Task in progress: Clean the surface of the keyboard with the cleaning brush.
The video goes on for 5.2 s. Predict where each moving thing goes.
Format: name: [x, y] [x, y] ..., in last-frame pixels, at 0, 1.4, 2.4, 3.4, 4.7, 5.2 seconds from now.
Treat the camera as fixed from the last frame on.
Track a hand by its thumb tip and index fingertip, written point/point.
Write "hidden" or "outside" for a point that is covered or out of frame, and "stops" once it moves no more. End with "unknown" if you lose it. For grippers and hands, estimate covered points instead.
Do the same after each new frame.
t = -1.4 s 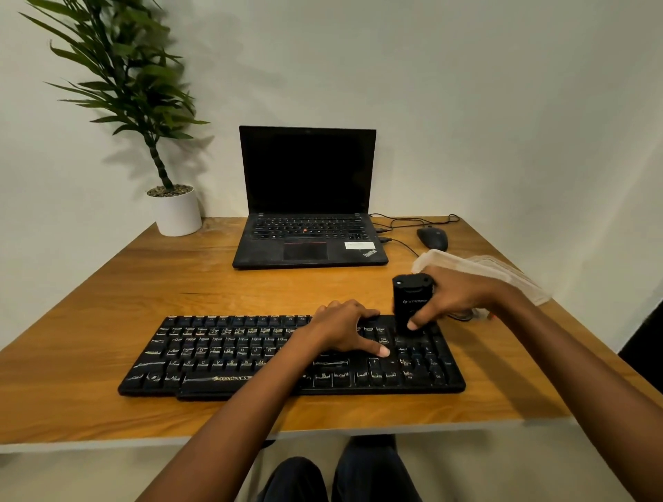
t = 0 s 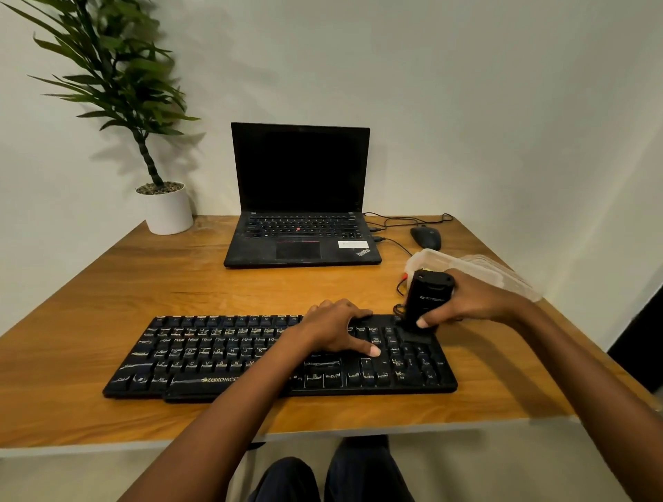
black cleaning brush: [427, 298] [413, 313] [401, 324] [411, 316] [421, 324] [415, 329]
right hand: [422, 326]/[413, 299] [402, 342]/[396, 313] [393, 350]/[392, 306] [390, 335]/[398, 316] [394, 333]/[407, 325] [387, 339]/[400, 330]

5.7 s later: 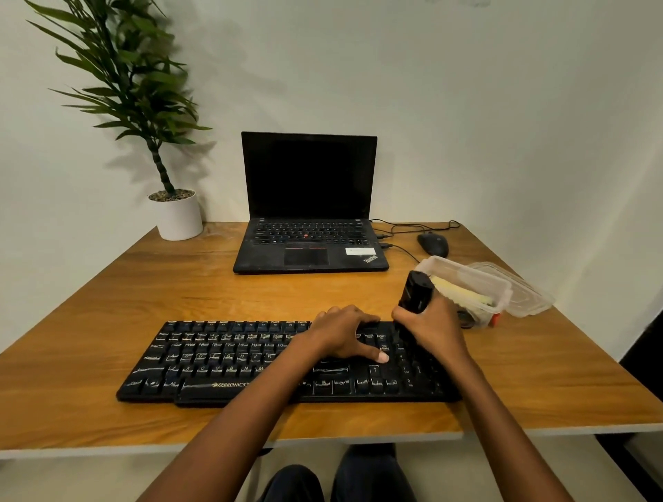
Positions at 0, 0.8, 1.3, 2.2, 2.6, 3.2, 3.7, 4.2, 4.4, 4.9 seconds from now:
black cleaning brush: [413, 299] [396, 315] [397, 293] [397, 308] [395, 313] [377, 303] [380, 317] [385, 315] [388, 304] [366, 307]
left hand: [387, 355]/[379, 311] [368, 357]/[361, 312] [367, 357]/[360, 313] [367, 357]/[359, 312] [365, 357]/[359, 312] [365, 356]/[358, 315] [365, 357]/[362, 316] [364, 355]/[360, 312] [366, 356]/[359, 311] [354, 364]/[349, 313]
right hand: [391, 309]/[404, 303] [375, 320]/[386, 315] [376, 299]/[389, 295] [375, 318]/[387, 314] [374, 326]/[384, 318] [355, 314]/[368, 309] [357, 324]/[371, 317] [363, 324]/[376, 318] [369, 314]/[381, 310] [343, 316]/[358, 308]

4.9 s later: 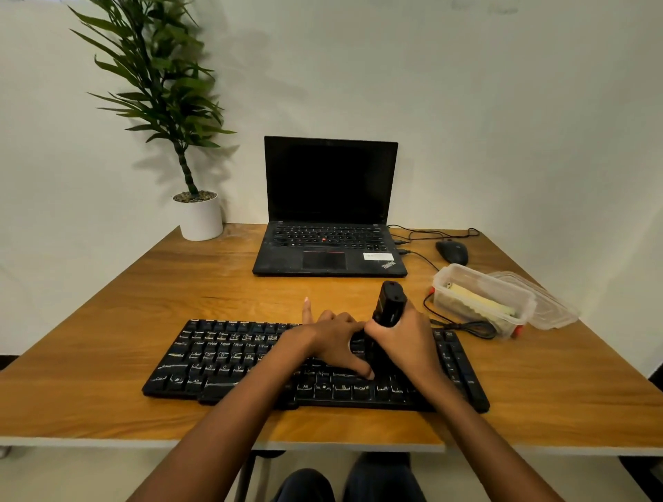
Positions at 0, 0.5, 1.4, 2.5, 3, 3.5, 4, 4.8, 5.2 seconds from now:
black cleaning brush: [387, 313] [391, 316] [414, 321] [404, 335] [424, 333] [420, 334] [433, 358] [417, 321] [407, 322]
left hand: [374, 370]/[369, 318] [375, 366]/[368, 317] [376, 368]/[367, 314] [377, 354]/[366, 310] [377, 355]/[367, 311] [382, 348]/[365, 310] stops
right hand: [364, 321]/[379, 314] [368, 324]/[381, 314] [389, 332]/[401, 319] [399, 366]/[393, 333] [415, 362]/[409, 330] [394, 353]/[410, 339] [401, 364]/[416, 355] [393, 326]/[409, 322] [384, 328]/[398, 326]

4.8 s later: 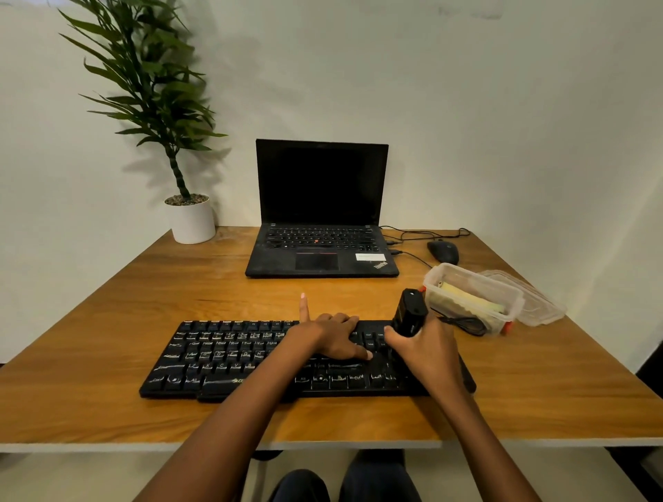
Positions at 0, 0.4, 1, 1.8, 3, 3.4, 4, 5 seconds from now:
black cleaning brush: [407, 319] [397, 320] [402, 326] [392, 326] [434, 323] [392, 294] [358, 286] [348, 296]
left hand: [373, 347]/[357, 309] [373, 346]/[357, 308] [373, 347]/[357, 309] [372, 345]/[357, 309] [372, 354]/[356, 303] [324, 391]/[327, 302] [325, 390]/[319, 301] [325, 387]/[318, 300]
right hand: [383, 324]/[399, 321] [375, 327]/[388, 325] [377, 333]/[390, 330] [369, 330]/[384, 328] [405, 329]/[422, 329] [370, 293]/[384, 288] [351, 303]/[348, 276] [338, 309]/[338, 284]

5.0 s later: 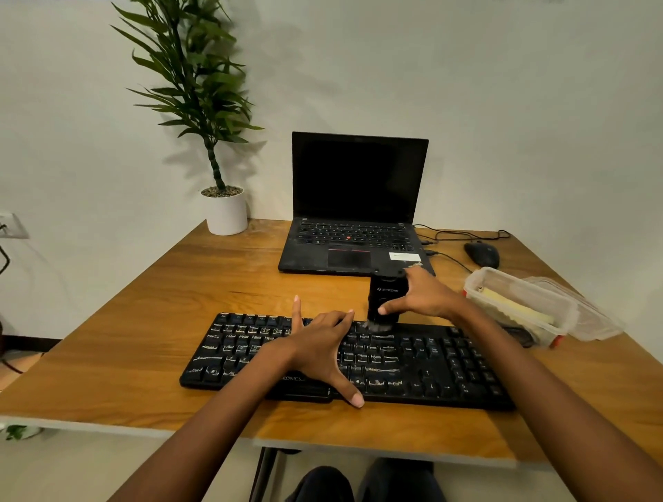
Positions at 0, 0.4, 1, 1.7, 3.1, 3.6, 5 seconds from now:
black cleaning brush: [386, 297] [381, 298] [372, 294] [374, 299] [361, 289] [358, 295] [354, 295]
left hand: [362, 390]/[354, 300] [361, 391]/[354, 300] [347, 387]/[343, 297] [347, 385]/[340, 298] [347, 387]/[338, 299] [347, 387]/[340, 299] [299, 387]/[311, 293]
right hand: [376, 310]/[376, 284] [381, 314]/[377, 287] [366, 311]/[365, 282] [368, 312]/[367, 284] [352, 306]/[354, 281] [356, 310]/[353, 282] [349, 311]/[347, 284]

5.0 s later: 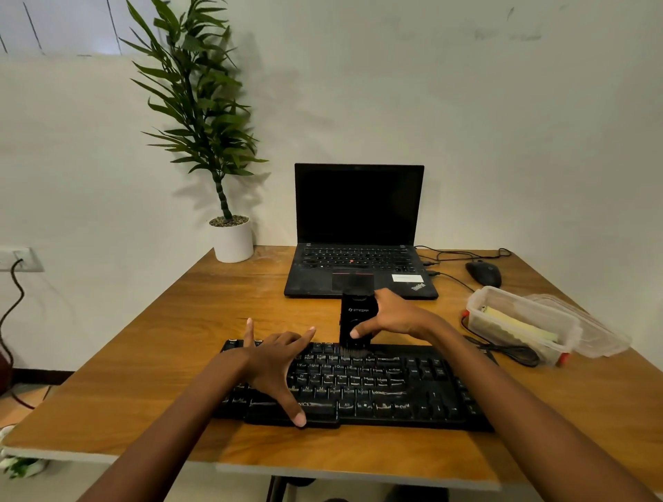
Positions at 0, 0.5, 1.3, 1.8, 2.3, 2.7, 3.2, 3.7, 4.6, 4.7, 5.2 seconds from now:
black cleaning brush: [357, 319] [354, 321] [355, 312] [354, 315] [339, 310] [337, 310] [328, 309] [320, 314] [312, 314] [310, 317] [314, 309]
left hand: [307, 413]/[316, 318] [306, 412]/[311, 322] [304, 412]/[309, 324] [304, 412]/[307, 324] [305, 412]/[308, 324] [306, 412]/[309, 324] [306, 412]/[308, 324] [305, 413]/[305, 326] [301, 415]/[293, 325] [302, 415]/[294, 326] [270, 345]/[263, 320]
right hand: [354, 334]/[350, 308] [349, 335]/[346, 310] [353, 328]/[348, 302] [351, 330]/[345, 306] [332, 326]/[333, 302] [329, 326]/[328, 302] [319, 326]/[320, 300] [310, 328]/[312, 302] [307, 333]/[304, 302] [305, 334]/[302, 304] [304, 326]/[307, 302]

